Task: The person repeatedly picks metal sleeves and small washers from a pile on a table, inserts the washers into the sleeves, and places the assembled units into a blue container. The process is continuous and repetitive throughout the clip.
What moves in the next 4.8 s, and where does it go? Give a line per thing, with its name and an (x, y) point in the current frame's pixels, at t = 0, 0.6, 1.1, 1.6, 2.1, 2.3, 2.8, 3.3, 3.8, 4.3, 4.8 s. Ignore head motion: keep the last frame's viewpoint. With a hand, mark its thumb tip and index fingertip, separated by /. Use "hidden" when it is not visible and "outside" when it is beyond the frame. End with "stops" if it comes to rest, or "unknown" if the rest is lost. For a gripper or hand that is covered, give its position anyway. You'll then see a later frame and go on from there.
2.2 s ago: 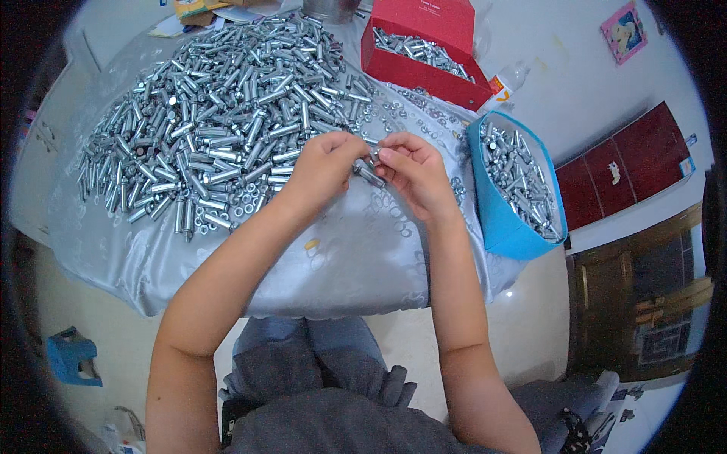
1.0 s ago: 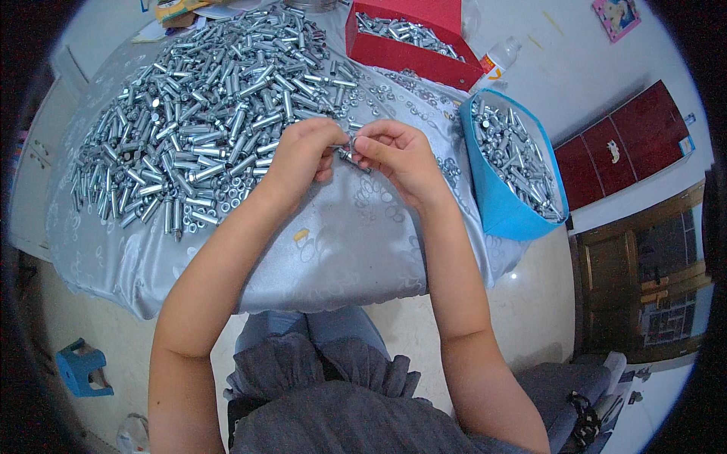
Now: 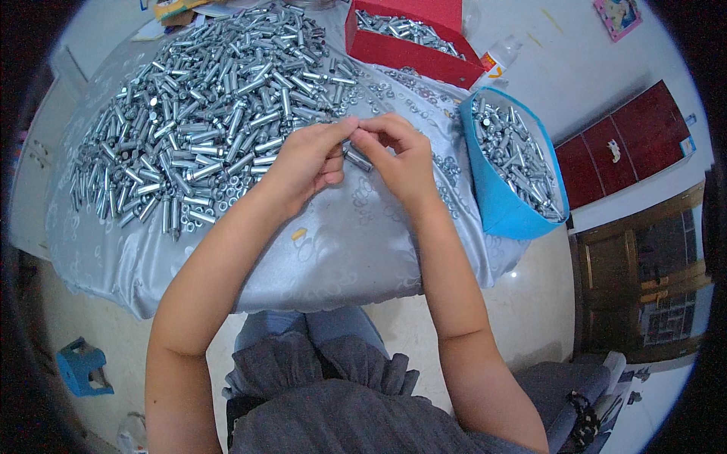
silver sleeved anchor bolt: (344, 138) (324, 124) (331, 131) (349, 139) (347, 152) (344, 152) (349, 125) (348, 129) (347, 136) stops
small hex nut: hidden hidden (410, 116) (360, 134) (355, 152) (352, 157) (361, 121) (359, 129) (362, 136) stops
left hand: (351, 120)/(345, 141) (330, 111)/(335, 128) (339, 118)/(344, 135) (350, 127)/(349, 147) (352, 133)/(349, 156) (344, 125)/(350, 148) (344, 115)/(337, 135) (344, 123)/(335, 136) (343, 123)/(330, 136) (345, 128)/(328, 139) (344, 130)/(328, 140)
right hand: (356, 137)/(355, 128) (425, 127)/(427, 124) (408, 124)/(411, 118) (363, 140)/(361, 127) (362, 152)/(357, 142) (359, 153)/(355, 141) (370, 129)/(363, 111) (366, 141)/(363, 123) (360, 150)/(365, 127) (363, 155)/(368, 136) (361, 153)/(367, 137)

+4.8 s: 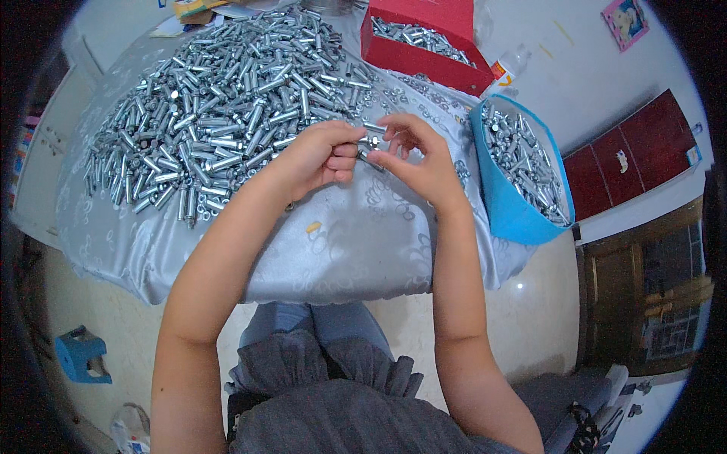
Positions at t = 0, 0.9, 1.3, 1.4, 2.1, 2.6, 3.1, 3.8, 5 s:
silver sleeved anchor bolt: (363, 141) (368, 138) (359, 147) (373, 201) (342, 182) (320, 168) stops
small hex nut: (375, 141) hidden hidden hidden hidden (335, 169) stops
left hand: (362, 130)/(346, 138) (370, 128)/(361, 139) (386, 157)/(376, 168) (386, 219)/(374, 223) (313, 78)/(370, 97) (253, 58)/(292, 55) (250, 82)/(288, 82) (300, 97)/(337, 109) (197, 68)/(195, 64)
right hand: (377, 152)/(383, 137) (375, 143)/(378, 140) (391, 132)/(393, 130) (398, 125)/(400, 123) (410, 117)/(413, 116) (416, 114)/(418, 116) (382, 97)/(386, 97) (345, 69)/(360, 71) (402, 115)/(410, 111)

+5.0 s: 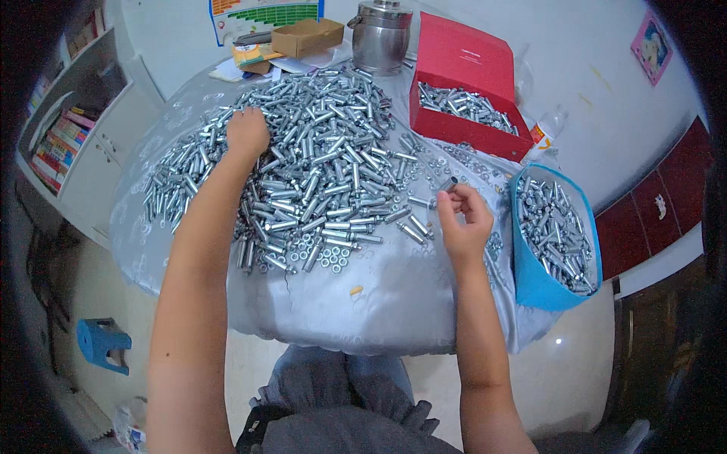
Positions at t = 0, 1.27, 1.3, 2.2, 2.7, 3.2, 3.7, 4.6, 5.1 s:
silver metal sleeve: (448, 185) (446, 182) (447, 183) (427, 196) (427, 199) (405, 217) (379, 180) (378, 188) (380, 188)
silver threaded bolt: hidden (259, 120) (260, 121) (386, 214) (401, 213) (403, 218) (381, 178) (381, 185) (383, 185)
left hand: (257, 123)/(255, 118) (256, 126)/(259, 120) (256, 126)/(258, 119) (411, 212)/(407, 216) (406, 202)/(404, 214) (401, 189)/(405, 216) (379, 170)/(390, 185) (382, 174)/(384, 192) (384, 176)/(385, 195)
right hand: (441, 194)/(448, 190) (439, 196)/(447, 189) (439, 196)/(447, 190) (425, 204)/(423, 200) (423, 208)/(423, 199) (396, 230)/(399, 214) (447, 189)/(457, 172) (479, 219)/(486, 213) (478, 218)/(481, 214)

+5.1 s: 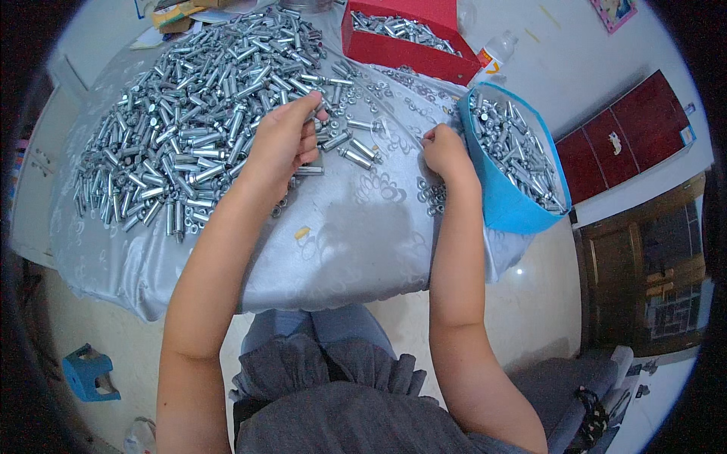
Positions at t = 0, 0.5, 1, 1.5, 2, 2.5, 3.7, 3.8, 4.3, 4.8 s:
silver metal sleeve: (314, 110) (313, 110) (315, 113) (312, 111) (318, 116) (327, 123) (339, 138) (336, 138) (328, 130) (330, 129)
silver threaded bolt: (317, 107) (316, 107) (317, 109) (315, 108) (322, 113) (330, 120) (343, 134) (341, 135) (339, 124) (339, 125)
small metal washer: hidden hidden hidden hidden (423, 134) (382, 115) (349, 126) (346, 129) (341, 123) (341, 124)
left hand: (317, 96)/(320, 118) (315, 96)/(319, 118) (317, 96)/(321, 119) (313, 97)/(321, 118) (324, 100)/(325, 124) (331, 104)/(336, 128) (343, 112)/(342, 152) (343, 110)/(343, 144) (334, 116)/(343, 135) (333, 120)/(344, 137)
right hand: (427, 142)/(431, 139) (425, 142)/(429, 138) (423, 144)/(430, 142) (424, 148)/(431, 147) (432, 138)/(429, 135) (389, 117)/(385, 109) (355, 131)/(351, 133) (354, 130)/(351, 130) (394, 107)/(376, 96) (397, 107)/(381, 97)

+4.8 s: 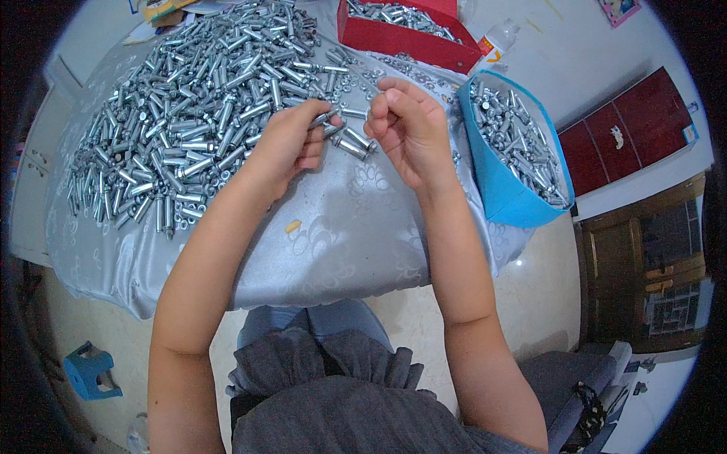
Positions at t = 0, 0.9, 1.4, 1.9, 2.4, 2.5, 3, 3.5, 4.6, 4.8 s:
silver metal sleeve: (321, 118) (318, 123) (320, 124) (323, 125) (338, 132) (335, 130) (328, 131) (334, 128) stops
silver threaded bolt: (332, 113) (331, 117) (333, 119) (335, 119) (347, 127) (344, 125) (340, 126) hidden (341, 126) (343, 126)
small metal washer: hidden hidden (417, 124) (415, 105) (354, 122) (357, 119) (346, 123) hidden hidden hidden
left hand: (325, 108)/(337, 126) (326, 106)/(331, 128) (329, 107)/(331, 130) (329, 111)/(335, 132) (341, 118)/(344, 139) (339, 116)/(342, 139) (335, 117)/(338, 137) (343, 105)/(340, 132) (345, 113)/(343, 135) (346, 113)/(343, 135)
right hand: (392, 93)/(375, 84) (406, 90)/(403, 100) (421, 126)/(421, 121) (410, 110)/(413, 111) (358, 120)/(352, 128) (360, 119)/(356, 128) (352, 121)/(347, 124) (346, 124)/(342, 116) (431, 136)/(429, 129) (429, 136)/(431, 132)

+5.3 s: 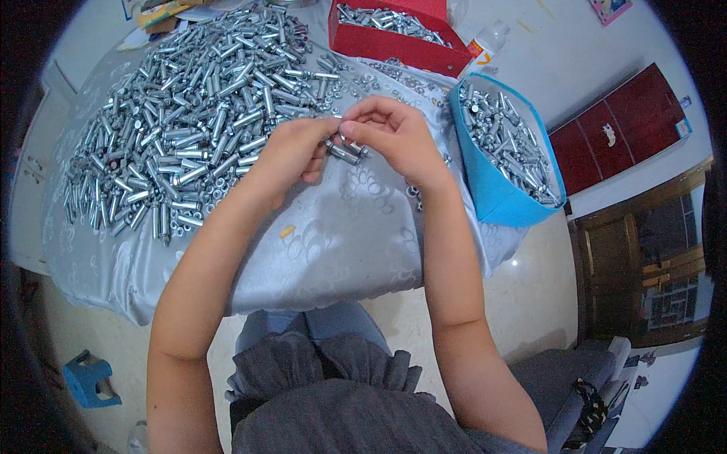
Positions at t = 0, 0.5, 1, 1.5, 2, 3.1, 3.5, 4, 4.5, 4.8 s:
silver metal sleeve: (324, 137) (322, 140) (322, 147) (312, 132) stops
silver threaded bolt: (333, 134) (332, 136) (329, 147) (321, 129) (319, 130) stops
small hex nut: (342, 127) (339, 132) (335, 148) (327, 128) (326, 128) (331, 136) (332, 136) (328, 136) stops
left hand: (335, 120)/(334, 142) (332, 123)/(332, 146) (325, 111)/(331, 142) (308, 100)/(317, 126) (310, 101)/(315, 126) stops
right hand: (350, 128)/(348, 119) (346, 131)/(342, 126) (337, 146)/(338, 144) (330, 138)/(327, 122) (335, 144)/(333, 116) (334, 145)/(338, 127) (334, 148)/(339, 132) (333, 145)/(334, 137) (329, 149)/(337, 134) (330, 145)/(338, 128)

